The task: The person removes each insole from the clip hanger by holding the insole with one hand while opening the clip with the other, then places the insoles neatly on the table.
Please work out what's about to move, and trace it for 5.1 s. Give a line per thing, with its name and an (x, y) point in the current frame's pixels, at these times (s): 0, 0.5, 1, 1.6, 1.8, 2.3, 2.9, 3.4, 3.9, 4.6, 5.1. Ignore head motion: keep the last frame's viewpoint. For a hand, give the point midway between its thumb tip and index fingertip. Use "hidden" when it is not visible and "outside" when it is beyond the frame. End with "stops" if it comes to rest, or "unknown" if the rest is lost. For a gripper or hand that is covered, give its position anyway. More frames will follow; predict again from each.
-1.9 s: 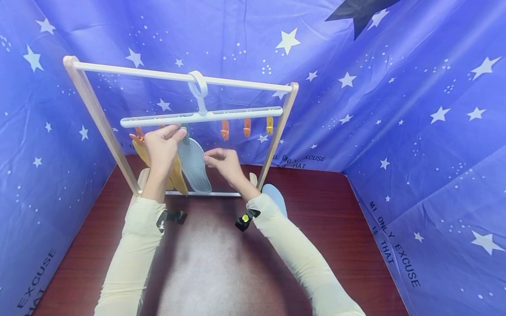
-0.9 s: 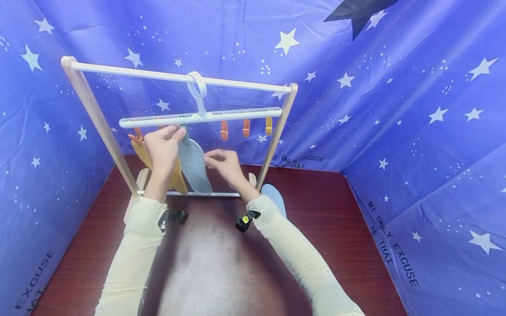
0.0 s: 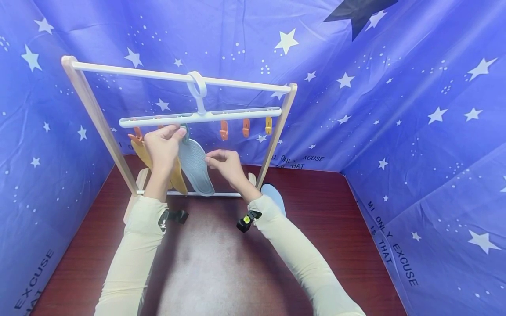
light blue insole: (195, 167) (197, 167) (200, 169) (203, 171) (206, 172) (212, 175) (222, 178) (233, 180) (246, 183) (269, 187) (279, 189)
right hand: (211, 158) (213, 159) (217, 160) (221, 162) (223, 162) (230, 164) (242, 168) (253, 170) (266, 174) (290, 177) (300, 179)

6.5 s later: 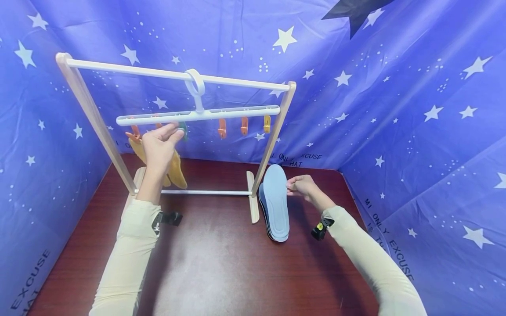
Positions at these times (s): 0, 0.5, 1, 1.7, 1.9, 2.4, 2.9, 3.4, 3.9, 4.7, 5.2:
light blue insole: (276, 200) (275, 202) (274, 204) (273, 206) (273, 206) (273, 208) stops
right hand: (292, 187) (291, 187) (290, 188) (289, 191) (289, 191) (288, 193) (287, 194) stops

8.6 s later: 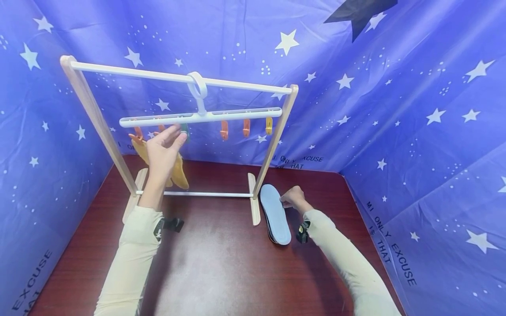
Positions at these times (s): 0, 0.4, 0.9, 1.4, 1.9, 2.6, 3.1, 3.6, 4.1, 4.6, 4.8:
yellow insole: (178, 169) (178, 169) (178, 169) (178, 169) (178, 169) (178, 169) (178, 169) (178, 169) (178, 169) (168, 166) (169, 166)
left hand: (188, 128) (187, 129) (174, 131) (156, 129) (158, 130) (165, 130) stops
right hand: (289, 200) (289, 200) (289, 190) (280, 167) (244, 162) (214, 158) (203, 156) (193, 158) (186, 158) stops

